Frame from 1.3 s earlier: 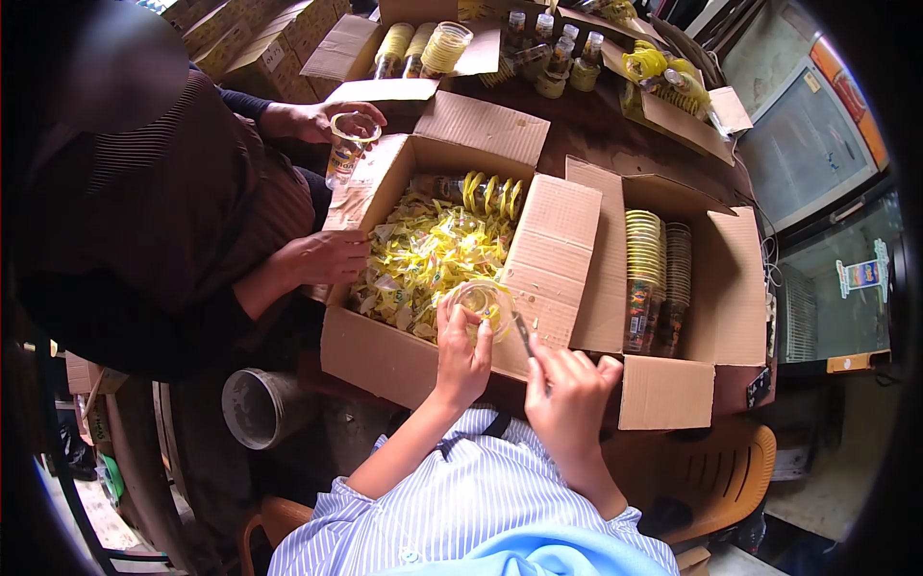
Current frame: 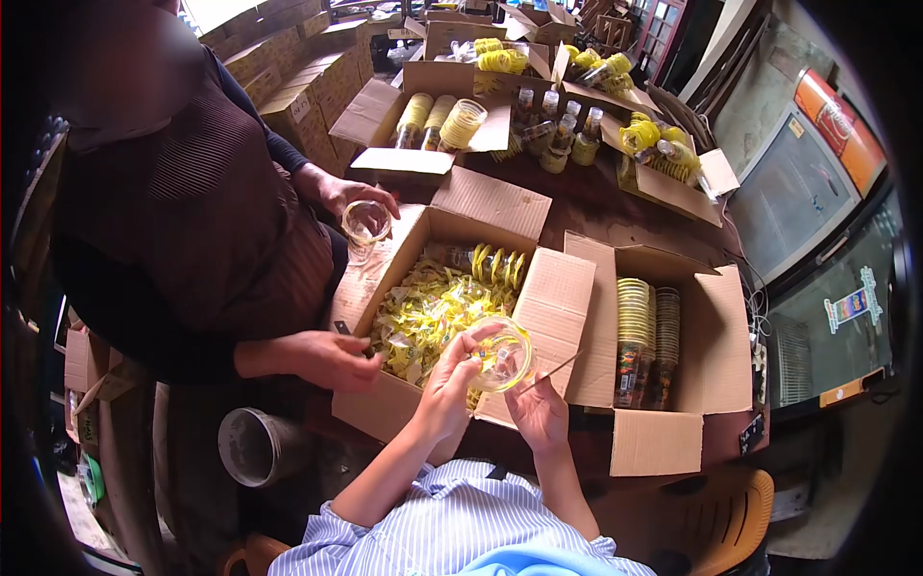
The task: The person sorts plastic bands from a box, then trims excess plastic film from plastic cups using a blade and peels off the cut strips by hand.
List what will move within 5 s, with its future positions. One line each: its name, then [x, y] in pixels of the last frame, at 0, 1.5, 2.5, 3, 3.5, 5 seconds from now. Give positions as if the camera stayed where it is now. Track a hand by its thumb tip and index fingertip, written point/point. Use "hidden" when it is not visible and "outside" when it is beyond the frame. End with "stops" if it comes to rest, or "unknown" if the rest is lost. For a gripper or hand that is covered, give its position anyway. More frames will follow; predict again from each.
clear plastic cup with yellow-edged rim: [492, 356] [542, 356] [535, 355] [559, 350] [563, 356] [548, 354]
small metal blade: [555, 369] hidden [578, 378] [586, 380] [593, 386] [589, 364]
left hand: [477, 363]/[480, 355] [448, 349]/[444, 316] [518, 380]/[506, 375] [511, 360]/[505, 353] [503, 354]/[496, 350] [509, 353]/[518, 330]
right hand: [549, 374]/[520, 351] [576, 376]/[552, 347] [569, 386]/[567, 375] [573, 388]/[587, 372] [570, 389]/[578, 384] [588, 372]/[589, 349]

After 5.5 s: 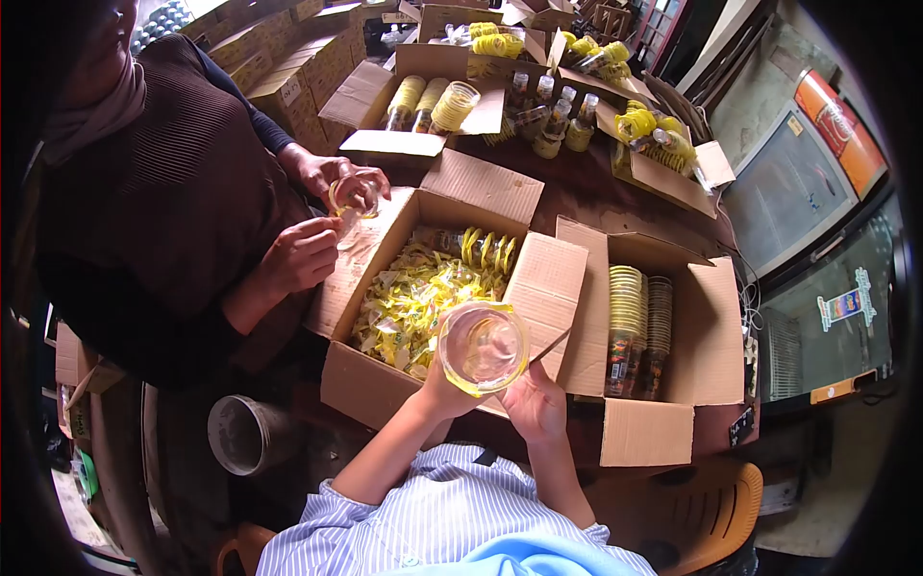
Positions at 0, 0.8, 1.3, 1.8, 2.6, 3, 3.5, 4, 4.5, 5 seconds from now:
clear plastic cup with yellow-edged rim: [483, 350] [477, 365] [475, 369] [479, 378] [475, 376] [460, 368] [462, 376] [475, 376] [469, 370] [465, 365]
small metal blade: [549, 347] [532, 353] [526, 351] [522, 349] [526, 355] [499, 352] [489, 351] [502, 347] [506, 342] [514, 332]
left hand: [512, 385]/[481, 309] [507, 398]/[469, 329] [495, 401]/[470, 332] [487, 412]/[480, 339] [487, 419]/[475, 346] [488, 403]/[454, 335] [475, 402]/[462, 340] [488, 397]/[485, 344] [489, 401]/[482, 341] [489, 394]/[476, 346]
right hand: [535, 364]/[520, 342] [523, 370]/[532, 367] [522, 366]/[532, 366] [528, 364]/[534, 362] [525, 372]/[534, 372] [512, 370]/[515, 368] [512, 360]/[508, 361] [522, 356]/[527, 355] [512, 355]/[519, 357] [516, 351]/[525, 349]

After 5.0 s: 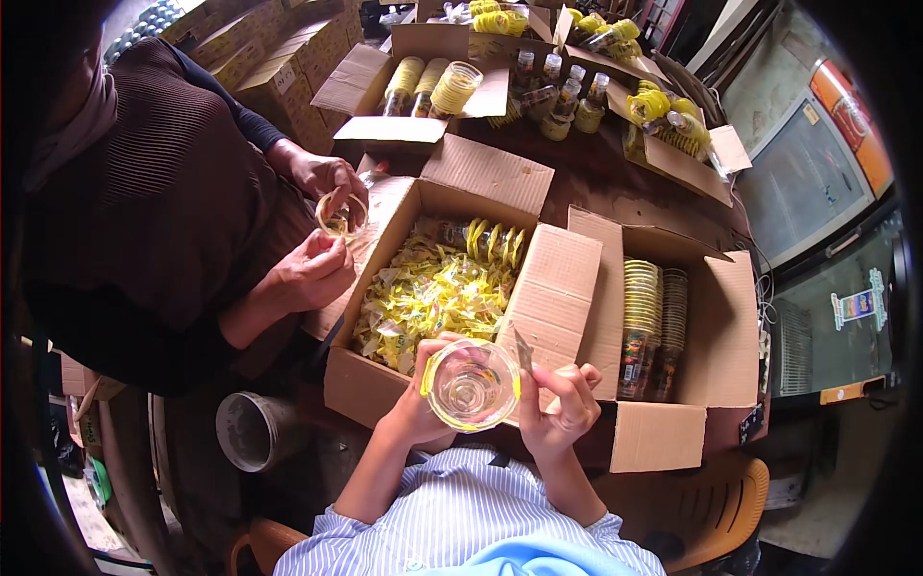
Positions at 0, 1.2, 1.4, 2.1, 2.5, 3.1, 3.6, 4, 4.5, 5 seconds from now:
small metal blade: [524, 353] [504, 353] [512, 357] [519, 353] [503, 348] [510, 361] [498, 390] [510, 384] [520, 382] [521, 373]
left hand: [496, 415]/[482, 368] [475, 430]/[467, 355] [471, 430]/[466, 347] [478, 419]/[467, 350] [478, 428]/[471, 357] [479, 427]/[472, 357] [471, 430]/[465, 357] [472, 444]/[466, 367] [471, 446]/[474, 364] [477, 437]/[473, 366]
right hand: [526, 372]/[535, 373] [508, 370]/[516, 374] [508, 375]/[517, 377] [512, 376]/[521, 380] [503, 373]/[510, 378] [508, 382]/[517, 382] [518, 397]/[516, 405] [519, 396]/[525, 403] [535, 386]/[538, 395] [518, 388]/[531, 393]

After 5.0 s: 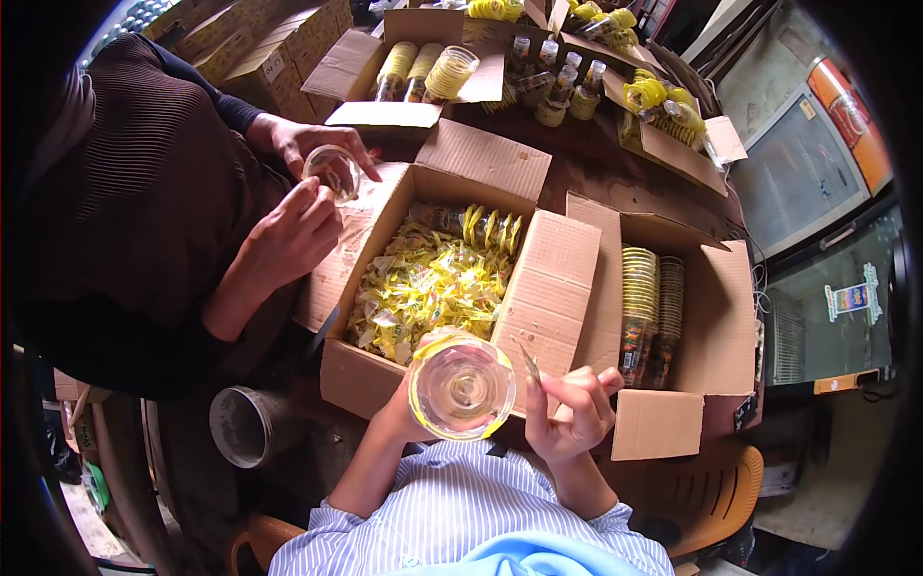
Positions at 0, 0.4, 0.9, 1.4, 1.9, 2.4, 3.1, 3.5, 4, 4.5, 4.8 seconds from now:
small metal blade: [531, 364] [531, 372] [535, 375] [538, 373] [534, 388] [529, 383] [523, 383] [526, 392] [545, 377] [513, 371] [522, 358]
left hand: [485, 430]/[479, 357] [496, 426]/[486, 353] [495, 424]/[487, 356] [497, 428]/[492, 361] [492, 425]/[479, 350] [492, 422]/[480, 350] [494, 411]/[478, 343] [496, 413]/[480, 348] [493, 414]/[482, 349] [485, 431]/[481, 361] [488, 428]/[488, 366]
right hand: [527, 380]/[542, 385] [516, 390]/[530, 396] [522, 392]/[537, 398] [522, 392]/[535, 396] [524, 403]/[540, 410] [518, 396]/[531, 401] [527, 392]/[530, 398] [533, 395]/[537, 398] [541, 384]/[550, 390] [519, 379]/[525, 383] [521, 373]/[531, 376]

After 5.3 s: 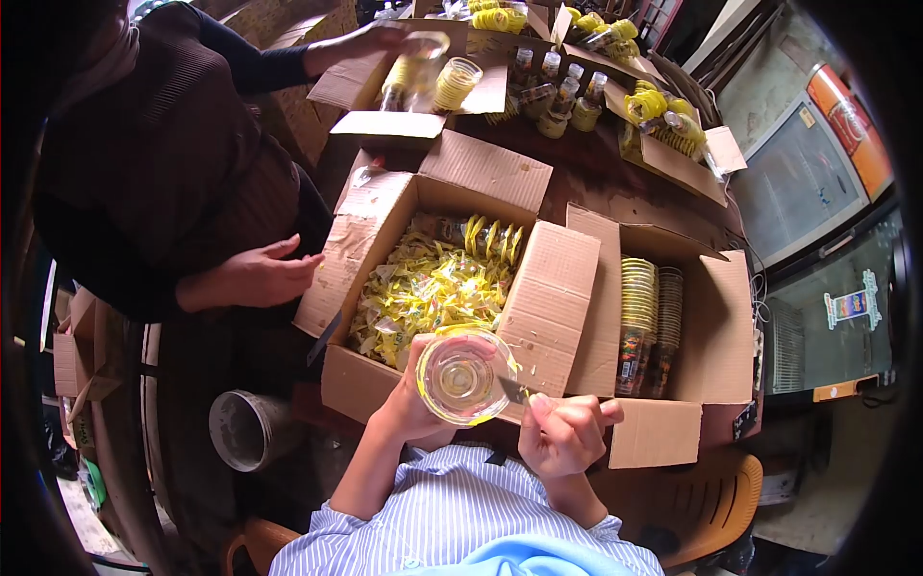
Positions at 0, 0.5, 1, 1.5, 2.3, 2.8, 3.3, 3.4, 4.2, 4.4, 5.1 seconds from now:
clear plastic cup with yellow-edged rim: [466, 377] [467, 384] [468, 378] [474, 382] [482, 387] [477, 386] [465, 382] [473, 391] [465, 391] stops
small metal blade: [513, 390] [509, 387] [529, 362] [519, 355] [521, 356] [516, 359] [509, 364] [502, 355] [502, 363] [514, 356] [509, 363]
left hand: [489, 414]/[464, 344] [487, 420]/[468, 352] [486, 422]/[465, 344] [485, 432]/[480, 348] [496, 429]/[488, 350] [498, 422]/[494, 361] [488, 420]/[481, 358] [488, 422]/[490, 367] [485, 423]/[483, 366] [484, 429]/[477, 355] [480, 419]/[462, 330]
right hand: [528, 400]/[530, 404] [531, 394]/[528, 395] [525, 377]/[536, 379] [520, 373]/[531, 375] [524, 371]/[533, 375] [523, 372]/[529, 375] [514, 377]/[521, 382] stops

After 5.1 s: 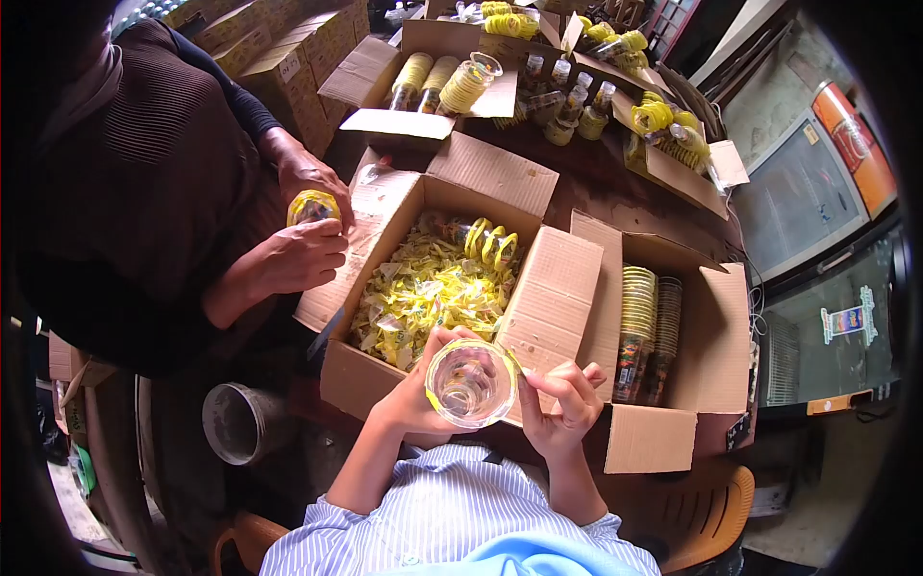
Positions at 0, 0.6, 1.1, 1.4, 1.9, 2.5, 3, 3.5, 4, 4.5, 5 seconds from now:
small metal blade: [515, 363] [484, 354] [507, 368] [497, 371] [519, 364] [528, 360] [515, 358] [524, 366] [532, 369] [529, 384] [532, 360]
left hand: [482, 418]/[468, 328] [474, 416]/[482, 374] [473, 412]/[478, 356] [472, 421]/[472, 357] [478, 420]/[475, 346] [482, 422]/[474, 337] [487, 420]/[493, 366] [496, 416]/[481, 343] [497, 428]/[494, 350] [495, 417]/[479, 339] [504, 418]/[491, 352]
right hand: [521, 375]/[527, 379] [510, 366]/[505, 367] [522, 374]/[528, 383] [509, 381]/[513, 388] [517, 380]/[529, 386] [525, 377]/[533, 382] [521, 374]/[528, 373] [519, 385]/[529, 387] [522, 387]/[535, 392] [524, 398]/[535, 404] [522, 383]/[533, 385]

